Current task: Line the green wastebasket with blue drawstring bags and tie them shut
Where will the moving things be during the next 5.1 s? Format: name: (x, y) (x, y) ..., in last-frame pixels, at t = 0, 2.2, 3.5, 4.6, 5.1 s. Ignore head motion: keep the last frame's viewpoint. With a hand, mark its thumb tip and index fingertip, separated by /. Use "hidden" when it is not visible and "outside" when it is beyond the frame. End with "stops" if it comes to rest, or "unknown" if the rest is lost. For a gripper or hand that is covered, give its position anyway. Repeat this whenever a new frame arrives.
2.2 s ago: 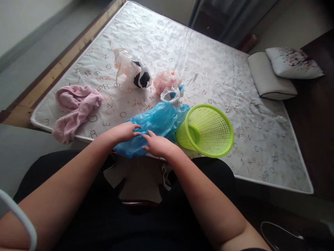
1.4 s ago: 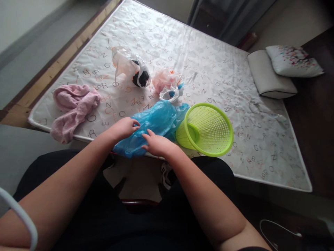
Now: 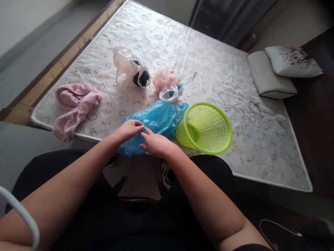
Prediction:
blue drawstring bag: (180, 113) (165, 124) (158, 132) (156, 152) (153, 142)
blue drawstring bag: (149, 123) (132, 114) (124, 138) stops
left hand: (145, 127)/(144, 129) (126, 117)/(122, 107) (137, 162)/(139, 159) (145, 147)/(140, 134) (146, 138)/(144, 136)
right hand: (140, 146)/(140, 137) (141, 146)/(143, 141) (154, 164)/(152, 159) (184, 155)/(173, 139) (163, 153)/(160, 154)

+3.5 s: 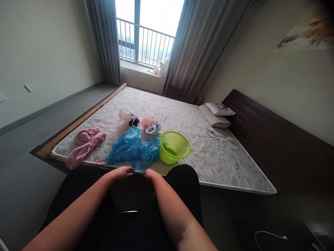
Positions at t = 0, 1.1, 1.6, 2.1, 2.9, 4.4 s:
blue drawstring bag: (147, 153) (145, 160) (144, 158) (141, 163) (141, 159) (143, 168)
left hand: (132, 175)/(133, 174) (139, 157)/(135, 153) (139, 154)/(138, 154) (142, 157)/(141, 153) (128, 157)/(129, 147) (141, 155)/(143, 154)
right hand: (145, 178)/(143, 175) (157, 149)/(152, 143) (149, 157)/(148, 159) (148, 163)/(149, 156) (161, 158)/(164, 159) (155, 169)/(156, 168)

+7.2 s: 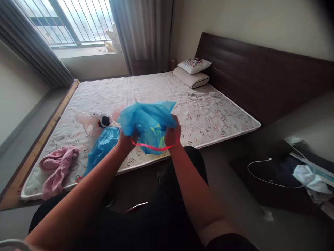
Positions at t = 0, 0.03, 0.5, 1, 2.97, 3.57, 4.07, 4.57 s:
green mesh wastebasket: hidden hidden (145, 129) (124, 148) (125, 151) stops
blue drawstring bag: (149, 124) (151, 123) (158, 144) (141, 155) (132, 151) (132, 156) (131, 157) (130, 159)
right hand: (166, 122)/(162, 122) (164, 123)/(160, 123) (165, 131)/(162, 126) (152, 143)/(147, 138) (154, 141)/(155, 137) (152, 140)/(151, 140) (151, 145)/(146, 141) (151, 141)/(152, 141)

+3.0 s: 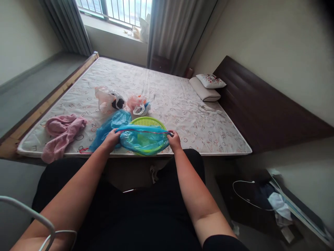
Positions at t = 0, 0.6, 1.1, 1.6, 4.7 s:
right hand: (167, 135)/(168, 132) (166, 134)/(165, 134) (163, 138)/(159, 134) (165, 135)/(166, 135) (159, 132)/(160, 125)

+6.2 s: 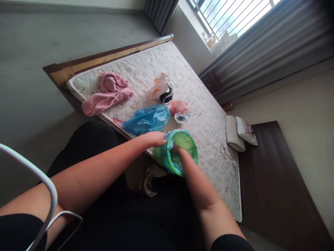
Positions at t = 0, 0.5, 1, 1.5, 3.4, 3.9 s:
white plastic bag with pink and blue trash: (180, 111) (180, 111) (180, 111) (180, 111) (180, 111) (233, 129)
left hand: (168, 143)/(165, 141) (167, 144)/(163, 143) (163, 133)/(163, 134) (174, 131)/(168, 128) (175, 133)/(170, 133) (175, 139)/(174, 133)

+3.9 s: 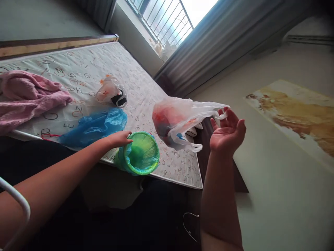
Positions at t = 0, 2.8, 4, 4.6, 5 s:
green mesh wastebasket: (139, 153) (137, 162) (140, 163) (142, 160) (138, 157)
blue drawstring bag: (141, 153) (139, 162) (143, 163) (144, 160) (142, 156)
white plastic bag with pink and blue trash: (176, 123) (135, 165) stops
left hand: (132, 142)/(132, 136) (130, 144)/(133, 140) (131, 145)/(128, 152) (132, 150)/(129, 149) (132, 133)/(131, 133)
right hand: (235, 121)/(220, 109) (139, 145)/(139, 147) (165, 149)/(165, 150) (161, 159)/(164, 164) (157, 161)/(159, 165)

